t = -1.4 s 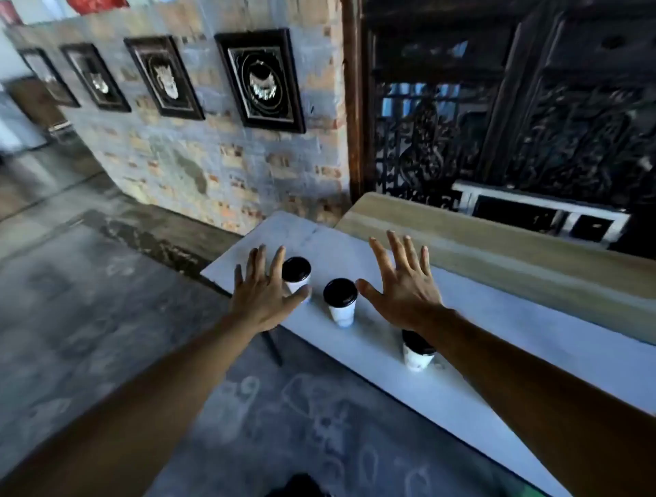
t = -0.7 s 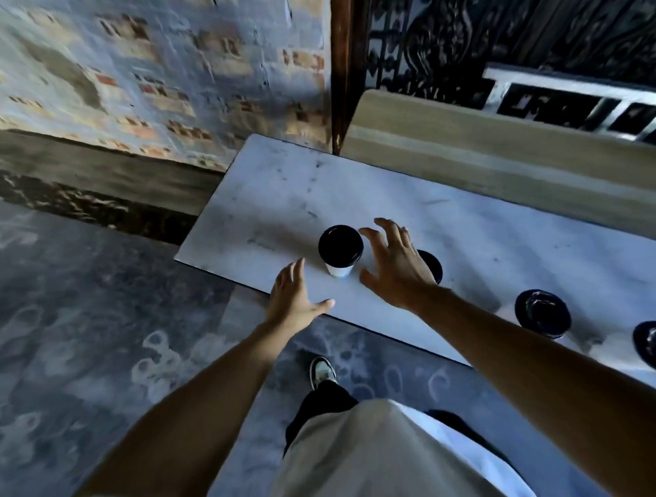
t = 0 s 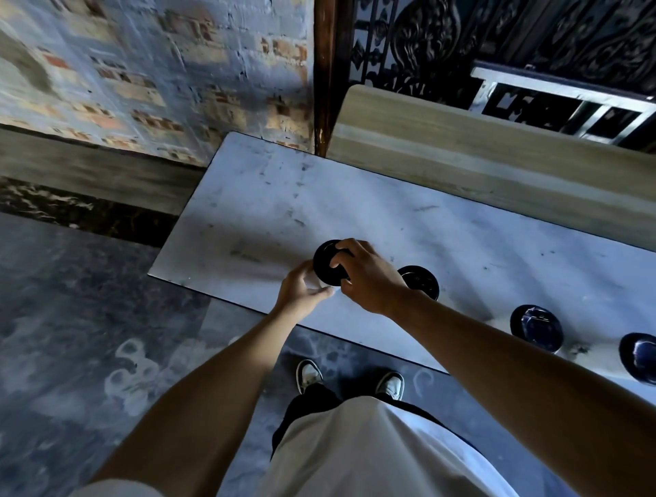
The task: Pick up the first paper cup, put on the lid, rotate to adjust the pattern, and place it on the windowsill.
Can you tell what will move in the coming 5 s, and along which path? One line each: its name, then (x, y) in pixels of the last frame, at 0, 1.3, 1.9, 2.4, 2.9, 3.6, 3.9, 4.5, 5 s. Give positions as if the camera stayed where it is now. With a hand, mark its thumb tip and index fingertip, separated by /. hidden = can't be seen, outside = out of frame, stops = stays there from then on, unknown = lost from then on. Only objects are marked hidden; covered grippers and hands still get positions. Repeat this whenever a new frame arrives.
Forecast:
white printed paper cup with black lid: (327, 267) (361, 275) (383, 287) (389, 294) (378, 258) (389, 263) stops
left hand: (333, 289)/(323, 269) (378, 277)/(375, 278) (402, 283)/(400, 285) (410, 290)/(406, 293) (368, 229)/(393, 248) (374, 236)/(386, 261) (366, 242)/(369, 223) (373, 246)/(380, 240) (359, 251)/(378, 236)
right hand: (349, 279)/(336, 263) (382, 206)/(371, 230) (388, 228)/(367, 235) (394, 237)/(374, 245) (421, 223)/(396, 218) (421, 245)/(393, 244) (411, 250)/(405, 234) (425, 243)/(403, 235) (414, 260)/(416, 230)

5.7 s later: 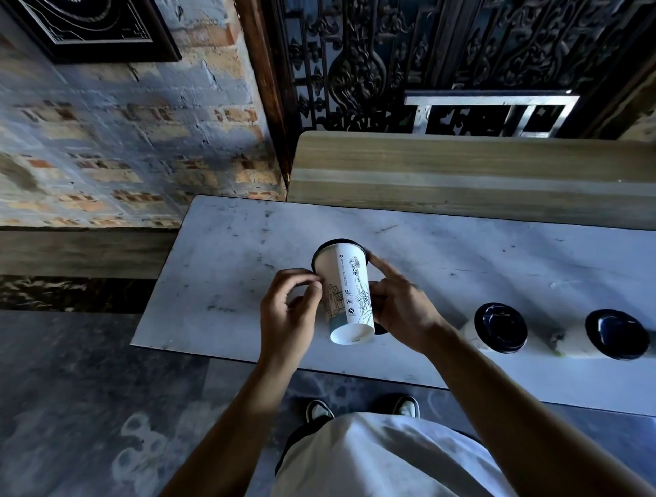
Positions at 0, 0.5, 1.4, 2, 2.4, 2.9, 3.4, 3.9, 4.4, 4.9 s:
white printed paper cup with black lid: (345, 292) (343, 291) (341, 286) (348, 284) (344, 284) (338, 282) (303, 254) (301, 161) (307, 148) (305, 153)
left hand: (312, 286)/(316, 282) (310, 286)/(321, 275) (317, 282)/(316, 271) (313, 294)/(325, 265) (303, 297)/(321, 272) (315, 285)/(312, 276) (287, 266)/(280, 241) (295, 191)/(283, 162) (300, 170)/(297, 153) (299, 175)/(296, 155)
right hand: (371, 290)/(357, 256) (364, 291)/(354, 262) (364, 290)/(359, 254) (363, 280)/(344, 268) (367, 285)/(353, 259) (358, 286)/(346, 269) (314, 262)/(316, 232) (304, 188)/(309, 174) (309, 169)/(314, 146) (309, 172)/(313, 152)

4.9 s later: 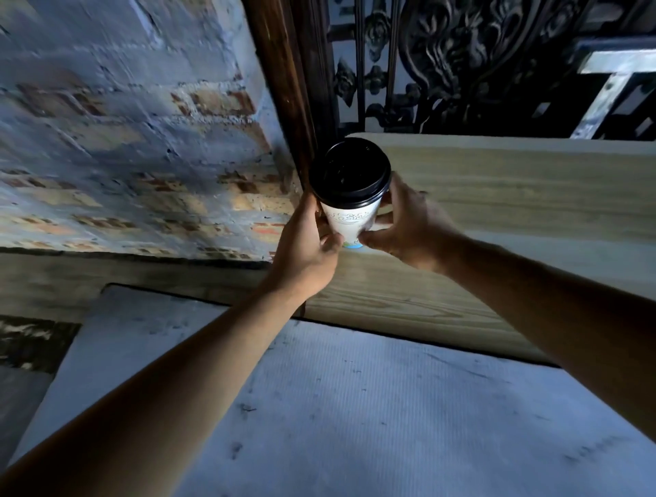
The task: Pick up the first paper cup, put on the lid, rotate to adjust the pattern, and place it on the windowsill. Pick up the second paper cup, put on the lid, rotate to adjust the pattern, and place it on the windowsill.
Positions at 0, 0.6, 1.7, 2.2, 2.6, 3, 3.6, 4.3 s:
left hand: (335, 238)/(329, 194) (322, 267)/(288, 209) unknown
right hand: (358, 235)/(369, 187) (384, 265)/(404, 191) unknown

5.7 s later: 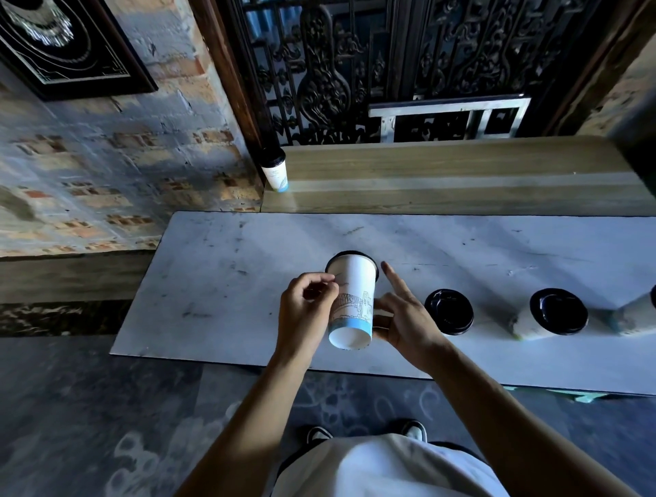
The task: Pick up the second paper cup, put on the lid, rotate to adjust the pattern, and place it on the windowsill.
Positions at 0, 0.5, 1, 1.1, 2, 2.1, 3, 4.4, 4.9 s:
white printed paper cup with black lid: (352, 300) (363, 296) (358, 302) (357, 302) (363, 304) (360, 301) (359, 290) (360, 282) (359, 284)
left hand: (334, 286)/(336, 280) (331, 297)/(342, 282) (333, 292)/(337, 287) (333, 292)/(336, 287) (331, 310)/(346, 292) (330, 306)/(341, 292) (330, 293)/(337, 279) (331, 291)/(336, 278) (333, 295)/(338, 284)
right hand: (378, 301)/(377, 266) (387, 278)/(379, 266) (379, 299)/(376, 269) (380, 296)/(372, 276) (379, 286)/(368, 282) (382, 282)/(369, 284) (378, 291)/(370, 270) (379, 285)/(366, 273) (373, 283)/(370, 271)

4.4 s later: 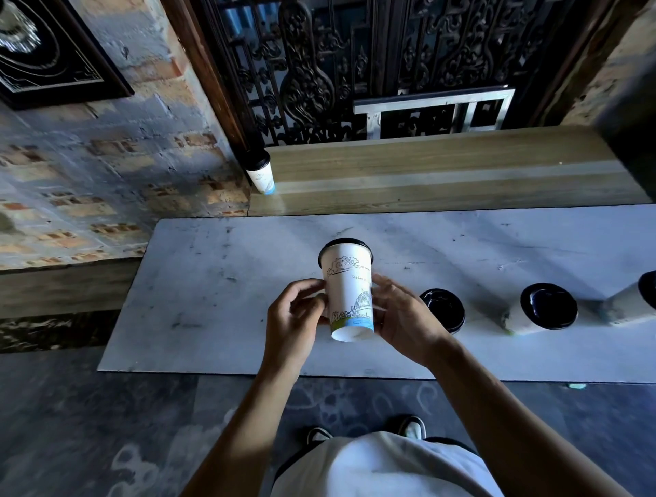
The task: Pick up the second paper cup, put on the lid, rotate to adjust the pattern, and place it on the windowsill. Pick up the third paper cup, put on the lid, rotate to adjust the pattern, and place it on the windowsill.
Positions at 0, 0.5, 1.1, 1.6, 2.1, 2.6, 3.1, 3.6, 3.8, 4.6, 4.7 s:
white printed paper cup with black lid: (348, 290) (347, 293) (334, 288) (302, 254) (313, 169) (324, 163) stops
white printed paper cup with black lid: (440, 312) (440, 312) (440, 312) (440, 312) (440, 312) (440, 312) (440, 312) (440, 312) (440, 312) (459, 304) (462, 299)
left hand: (319, 300)/(324, 286) (322, 303)/(326, 292) (315, 300)/(314, 290) (301, 282)/(284, 262) (314, 191)/(305, 178) (324, 184)/(314, 169) (315, 194)/(300, 176) (345, 250)/(350, 243) (386, 308)/(380, 272) (470, 310)/(445, 304) (474, 300)/(452, 295)
right hand: (368, 291)/(356, 278) (362, 290)/(359, 276) (355, 295)/(347, 283) (313, 277)/(321, 252) (322, 194)/(323, 173) (330, 183)/(331, 166) (343, 188)/(351, 164) (412, 216)/(417, 202) (447, 268)/(450, 251) (491, 270)/(475, 275) (491, 258)/(473, 266)

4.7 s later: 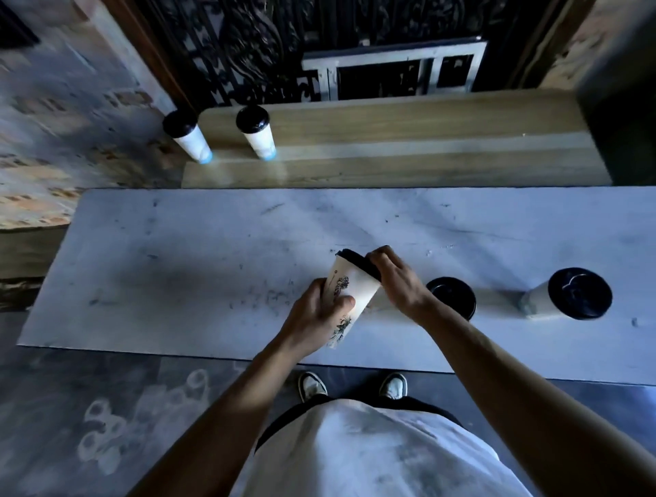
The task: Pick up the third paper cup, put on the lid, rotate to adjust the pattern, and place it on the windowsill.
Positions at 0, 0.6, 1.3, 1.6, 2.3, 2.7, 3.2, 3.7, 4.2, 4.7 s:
white printed paper cup with black lid: (347, 295) (349, 281) (341, 270) (334, 270) (340, 280) (338, 275) (339, 270) (340, 270) (340, 266) (341, 272)
left hand: (349, 300)/(342, 290) (358, 301)/(340, 270) (327, 245)/(340, 267) (315, 260)/(335, 272) (313, 259)/(323, 242) (317, 258)/(317, 244) (307, 261)/(317, 246) (305, 265)/(316, 249) (311, 266)/(313, 263) (301, 280)/(314, 252)
right hand: (372, 255)/(358, 262) (355, 231)/(334, 236) (371, 220)/(356, 214) (351, 266)/(353, 230) (360, 261)/(349, 259) (363, 272)/(361, 241) (361, 263)/(353, 247) (366, 266)/(358, 237) (362, 264)/(360, 250) (349, 266)/(352, 247)

